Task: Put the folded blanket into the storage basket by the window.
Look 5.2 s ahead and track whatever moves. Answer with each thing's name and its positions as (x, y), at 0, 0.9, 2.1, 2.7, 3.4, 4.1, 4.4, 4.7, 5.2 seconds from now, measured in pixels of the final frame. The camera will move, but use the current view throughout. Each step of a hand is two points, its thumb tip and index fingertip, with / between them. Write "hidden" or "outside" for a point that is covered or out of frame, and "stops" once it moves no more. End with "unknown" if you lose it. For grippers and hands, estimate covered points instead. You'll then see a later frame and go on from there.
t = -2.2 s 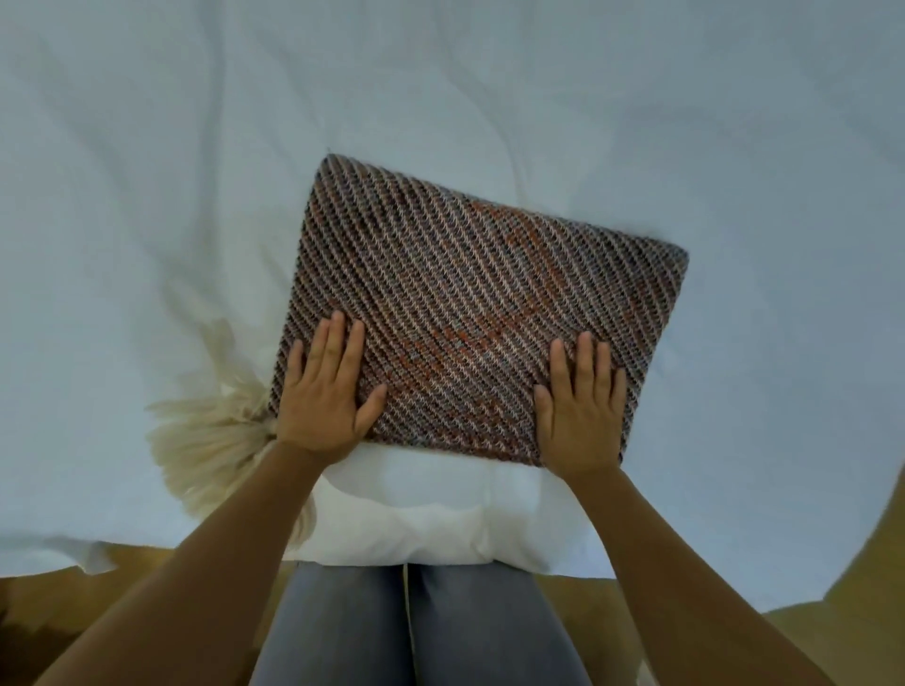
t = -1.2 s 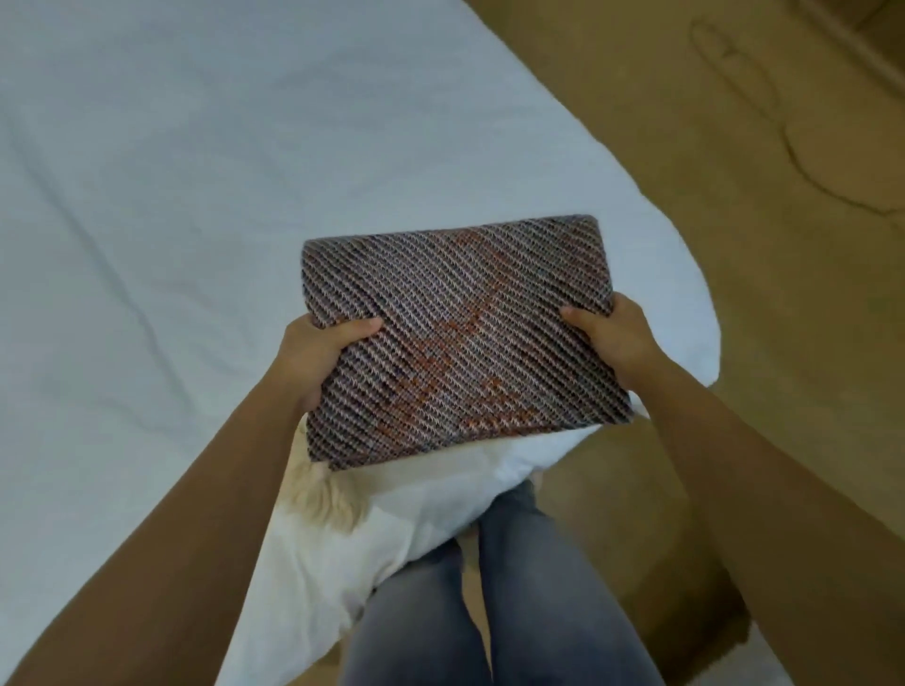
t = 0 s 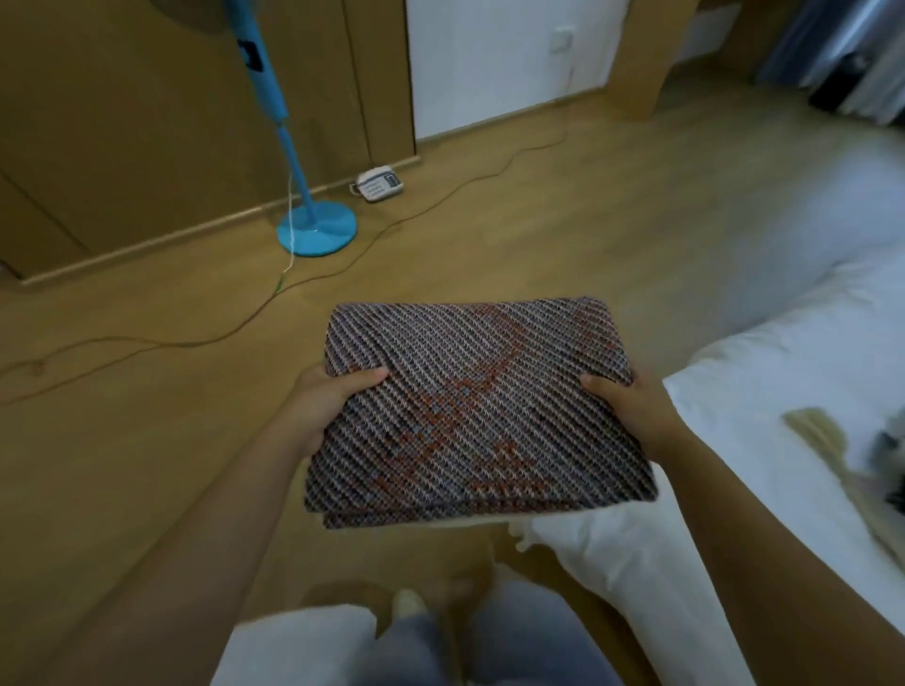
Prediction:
brown and orange woven blanket: (478, 407) (676, 189) (896, 97) outside outside outside outside outside outside
left hand: (394, 369)/(374, 356) (644, 134)/(634, 131) (888, 48)/(866, 63) outside outside outside outside outside outside
right hand: (577, 374)/(583, 358) (759, 190)/(768, 197) outside outside outside outside outside outside outside

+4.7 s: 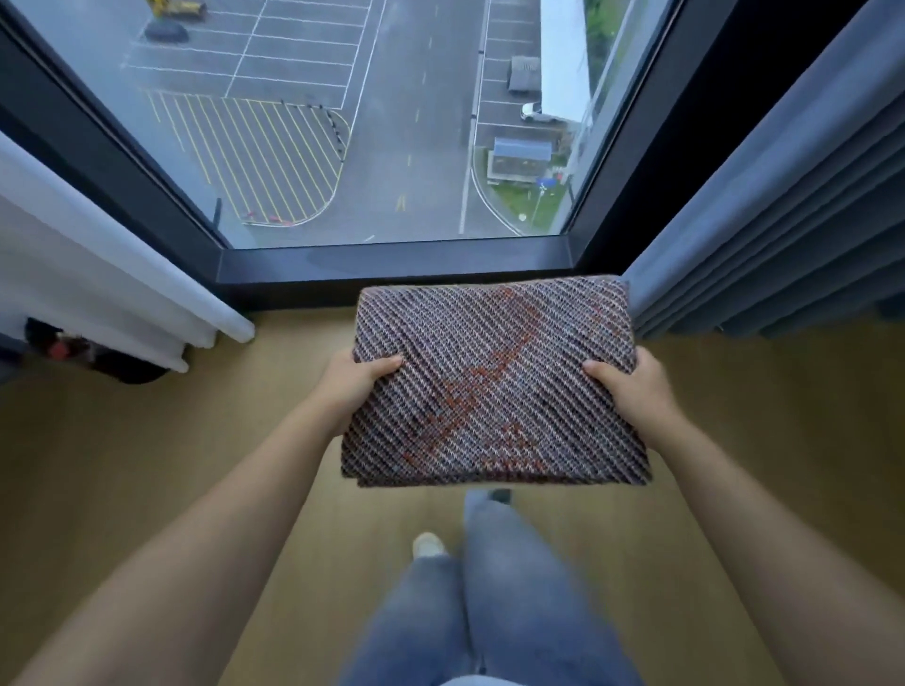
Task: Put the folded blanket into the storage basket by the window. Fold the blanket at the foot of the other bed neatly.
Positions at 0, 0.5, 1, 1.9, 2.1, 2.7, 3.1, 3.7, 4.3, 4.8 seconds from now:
brown and orange woven blanket: (495, 382) (488, 268) (429, 318) (429, 336) (429, 339) (436, 312) (436, 312) (436, 312) hidden hidden
left hand: (404, 358)/(393, 348) (428, 263)/(417, 256) (385, 318)/(372, 311) (410, 366)/(409, 321) (410, 366)/(408, 322) (428, 344)/(422, 320) (447, 307)/(452, 277) (739, 626)/(742, 581) unknown
right hand: (586, 358)/(601, 347) (535, 261)/(548, 259) (464, 317)/(472, 312) (457, 361)/(446, 317) (457, 365)/(447, 320) (442, 329)/(441, 316) (468, 298)/(483, 288) outside unknown

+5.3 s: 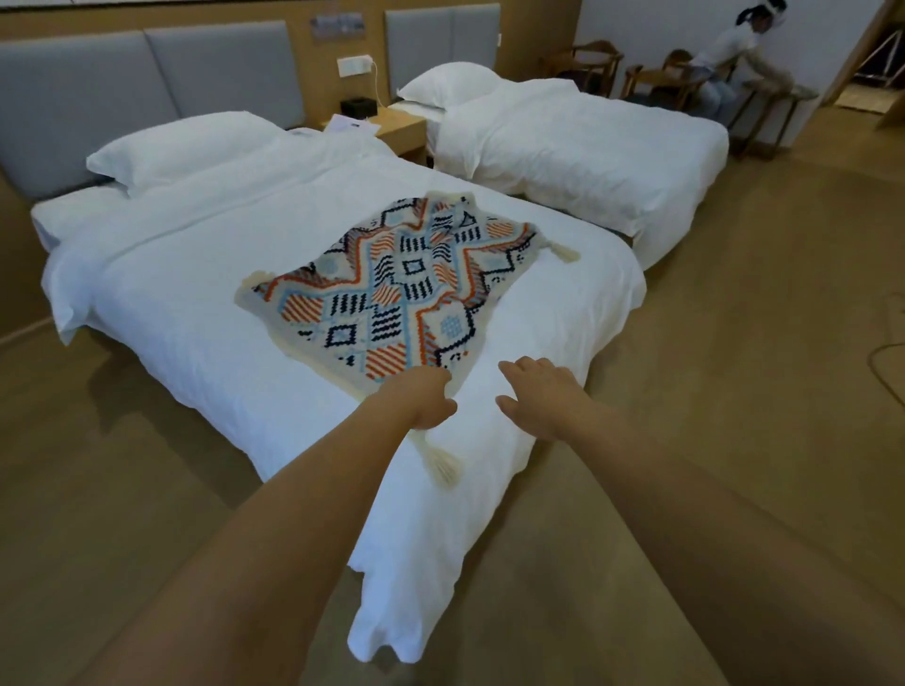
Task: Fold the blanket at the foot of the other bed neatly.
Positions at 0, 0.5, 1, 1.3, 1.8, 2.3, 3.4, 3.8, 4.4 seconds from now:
geometric patterned blanket with tassels: (403, 280) (403, 280) (403, 280) (403, 280) (403, 280) (412, 270) (443, 263) (443, 263) (430, 285)
left hand: (454, 399)/(444, 372) (528, 287)/(516, 274) (551, 250)/(536, 245) (529, 242)/(522, 245) (539, 244)/(522, 245) (531, 254)/(518, 249) (569, 239)/(560, 243) (501, 205)/(492, 210) (452, 206)/(443, 210)
right hand: (496, 391)/(502, 360) (567, 286)/(567, 272) (596, 240)/(590, 232) (573, 224)/(567, 222) (558, 223)/(559, 229) (530, 240)/(536, 243) (576, 218)/(574, 219) (507, 199)/(505, 202) (450, 206)/(442, 203)

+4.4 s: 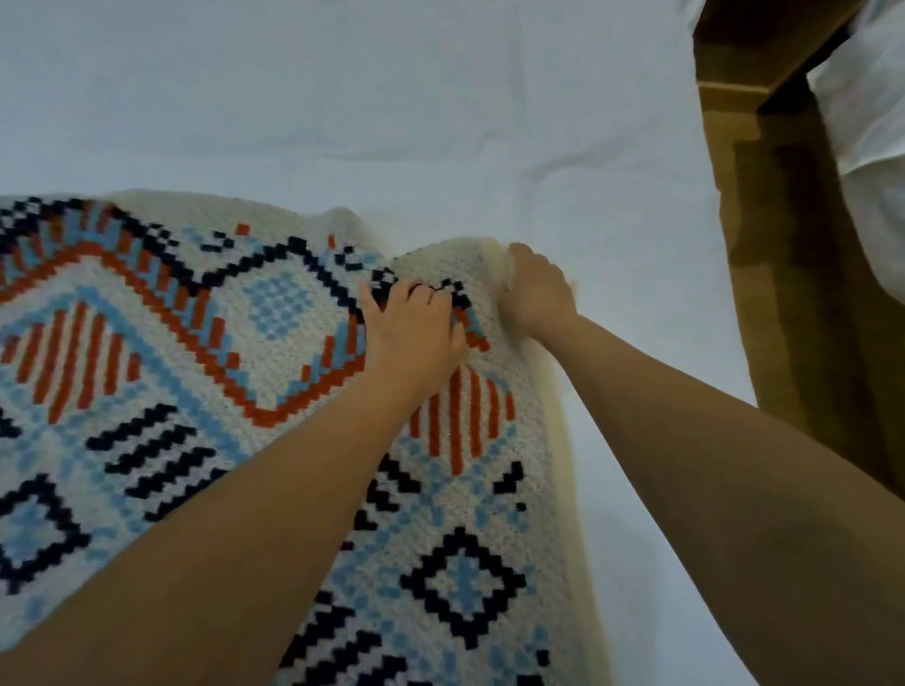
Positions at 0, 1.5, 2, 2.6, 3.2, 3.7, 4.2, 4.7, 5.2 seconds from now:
geometric patterned blanket with tassels: (156, 467) (62, 508) (62, 508) (62, 508) (62, 508) (60, 440) outside outside outside
left hand: (456, 316)/(441, 296) (470, 677)/(453, 595) outside outside outside outside outside outside outside
right hand: (509, 285)/(511, 253) (528, 665)/(557, 602) outside outside outside outside outside outside outside

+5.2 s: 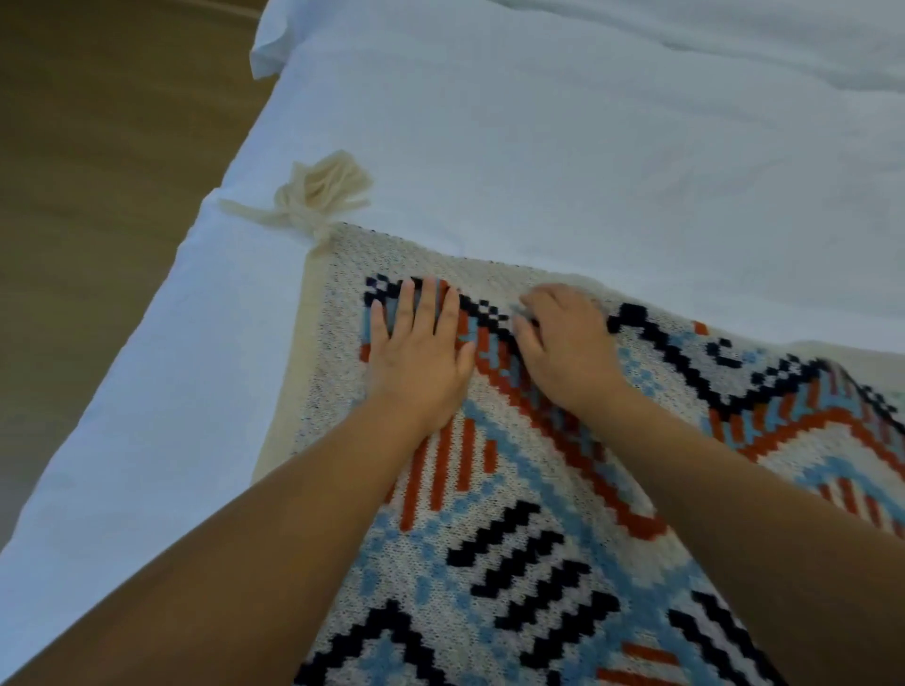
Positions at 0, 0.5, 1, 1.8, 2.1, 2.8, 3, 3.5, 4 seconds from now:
geometric patterned blanket with tassels: (608, 552) (819, 641) outside outside outside outside outside outside outside
left hand: (470, 333)/(448, 274) (642, 344)/(660, 293) (713, 446)/(694, 378) outside outside outside outside outside unknown
right hand: (515, 308)/(521, 289) (742, 376)/(750, 376) (718, 404)/(752, 362) outside outside outside outside outside unknown

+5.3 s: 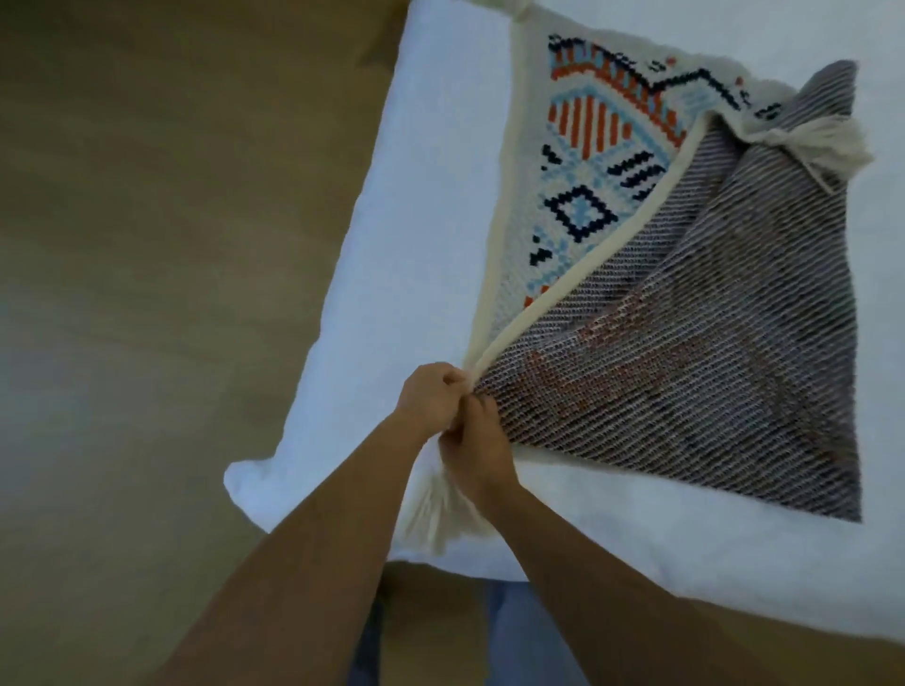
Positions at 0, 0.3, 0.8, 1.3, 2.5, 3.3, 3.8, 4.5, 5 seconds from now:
geometric patterned blanket with tassels: (686, 290) (685, 288) (669, 270) (664, 222) (662, 289) (671, 230) (660, 186) (667, 188) (658, 205)
left hand: (463, 382)/(469, 384) (464, 362)/(463, 371) (526, 330)/(525, 334) (485, 181)/(504, 198) (704, 150)/(736, 142) (537, 10)/(559, 3) (529, 5)/outside outside (519, 82)/(535, 93)
right hand: (454, 426)/(449, 409) (468, 440)/(475, 433) (485, 381)/(478, 396) (524, 246)/(524, 261) (694, 162)/(685, 174) (512, 78)/(522, 66) (522, 33)/(524, 51) (496, 26)/(528, 31) (518, 153)/(529, 164)

